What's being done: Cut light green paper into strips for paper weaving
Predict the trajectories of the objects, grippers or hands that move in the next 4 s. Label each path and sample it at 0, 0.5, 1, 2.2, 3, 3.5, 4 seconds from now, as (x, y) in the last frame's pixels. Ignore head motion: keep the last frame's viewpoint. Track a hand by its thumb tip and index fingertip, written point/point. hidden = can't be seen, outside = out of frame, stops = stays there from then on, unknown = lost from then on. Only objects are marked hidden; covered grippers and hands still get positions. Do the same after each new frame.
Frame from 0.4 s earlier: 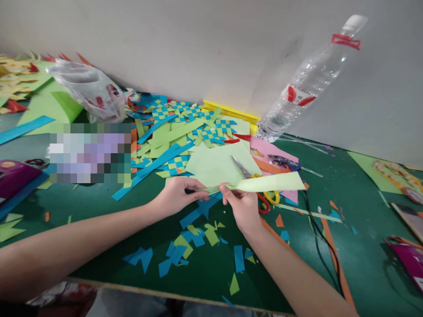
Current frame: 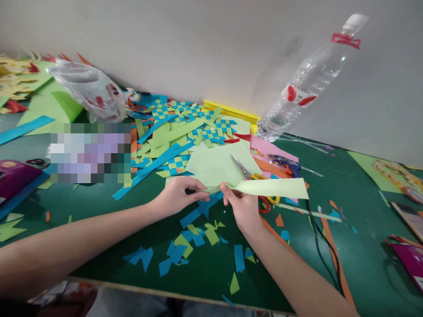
light green paper strip: (245, 187) (247, 186) (249, 186) (238, 177) (236, 179) (233, 184) (232, 187)
left hand: (211, 194)/(208, 199) (213, 196)/(209, 200) (214, 197)/(209, 203) (212, 202)/(204, 212) (213, 211)/(205, 219) (212, 213)/(203, 223) (211, 219)/(205, 227)
right hand: (222, 185)/(219, 186) (222, 185)/(222, 187) (223, 185)/(224, 189) (230, 179)/(231, 190) (227, 182)/(232, 192) (234, 177)/(237, 188) (232, 179)/(238, 191)

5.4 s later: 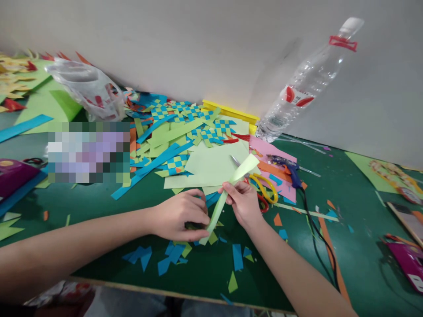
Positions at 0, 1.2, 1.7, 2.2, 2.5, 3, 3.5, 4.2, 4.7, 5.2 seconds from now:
light green paper strip: (223, 197) (211, 206) (209, 213) (208, 216) (206, 222) (206, 225) (206, 226) (202, 229) (203, 230) (190, 200)
left hand: (209, 233)/(203, 233) (209, 213)/(197, 215) (207, 219)/(197, 221) (208, 221)/(197, 223) (206, 226)/(195, 228) (206, 229)/(195, 230) (206, 231)/(195, 232) (204, 233)/(192, 233) (205, 235)/(192, 235) (189, 205)/(178, 206)
right hand: (223, 183)/(230, 197) (218, 189)/(223, 197) (225, 183)/(225, 193) (226, 183)/(226, 192) (231, 179)/(231, 185) (231, 179)/(230, 185) (231, 180)/(234, 193) (233, 179)/(232, 182) (230, 178)/(228, 180) (234, 176)/(231, 176)

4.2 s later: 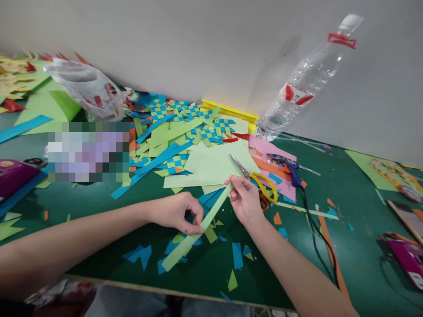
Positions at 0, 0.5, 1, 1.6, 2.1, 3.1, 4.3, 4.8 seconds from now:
light green paper strip: (202, 228) (202, 229) (189, 199) (186, 183) (192, 189) (191, 190) (190, 196) (190, 196)
left hand: (203, 232)/(192, 232) (205, 234)/(192, 233) (189, 204)/(177, 205) (197, 190)/(197, 180) (196, 187)/(197, 190) unknown
right hand: (233, 178)/(231, 181) (230, 177)/(227, 179) (233, 175)/(230, 175) (224, 183)/(223, 180) (207, 199)/(206, 192) (212, 194)/(208, 194) (210, 198)/(207, 199) (209, 199)/(207, 201)

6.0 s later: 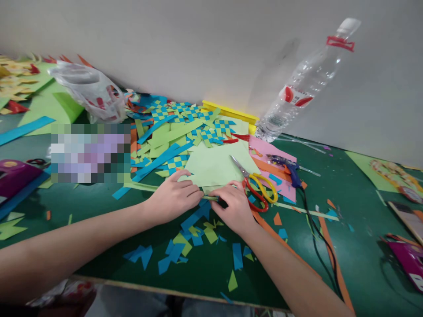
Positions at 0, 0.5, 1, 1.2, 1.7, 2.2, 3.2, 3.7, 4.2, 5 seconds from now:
light green paper strip: (188, 194) (188, 193) (188, 189) (188, 188) (190, 186) (198, 189) (202, 191) stops
left hand: (201, 193)/(200, 196) (201, 192)/(201, 195) (200, 190)/(201, 191) (197, 187)/(201, 188) (194, 184)/(201, 185) (195, 186)/(201, 188) (199, 189)/(202, 190) (196, 186)/(201, 190) (198, 190)/(201, 194) unknown
right hand: (212, 197)/(209, 198) (213, 197)/(210, 197) (217, 192)/(213, 195) (218, 191)/(213, 191) (220, 190)/(216, 189) (213, 195)/(210, 188) (216, 193)/(212, 194) (215, 193)/(211, 189) (213, 196)/(208, 194) (221, 192)/(214, 194)

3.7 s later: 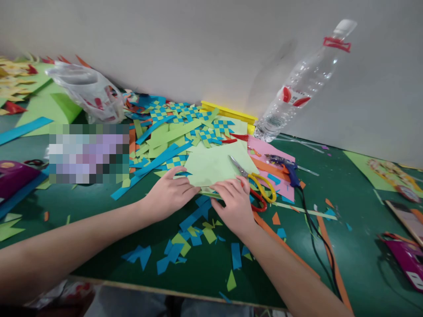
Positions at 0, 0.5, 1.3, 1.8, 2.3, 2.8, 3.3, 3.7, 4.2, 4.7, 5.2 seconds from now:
right hand: (214, 193)/(210, 189) (211, 196)/(206, 194) (219, 192)/(213, 194) (215, 195)/(210, 193) (211, 197)/(207, 198) (219, 193)/(214, 194) (215, 193)/(213, 193) (215, 195)/(210, 195) (214, 195)/(210, 198) (214, 195)/(209, 195) (224, 189)/(216, 189)

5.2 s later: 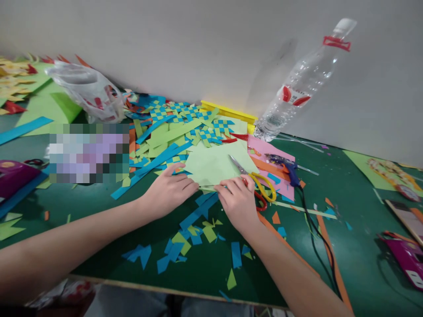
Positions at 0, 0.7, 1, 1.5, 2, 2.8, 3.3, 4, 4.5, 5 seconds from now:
light green paper strip: (201, 188) (199, 185) (199, 183) (199, 179) (200, 178) (198, 177) stops
left hand: (192, 184)/(195, 189) (187, 179)/(192, 185) (183, 175)/(189, 182) (183, 171)/(190, 174) (181, 169)/(188, 174) (174, 168)/(183, 172) (172, 165)/(179, 171) (168, 160)/(175, 168) (164, 159)/(173, 166) (163, 157)/(169, 163)
right hand: (224, 188)/(216, 189) (226, 185)/(219, 185) (225, 184)/(220, 184) (230, 184)/(223, 186) (228, 183)/(224, 186) (227, 183)/(223, 184) (230, 182)/(224, 182) stops

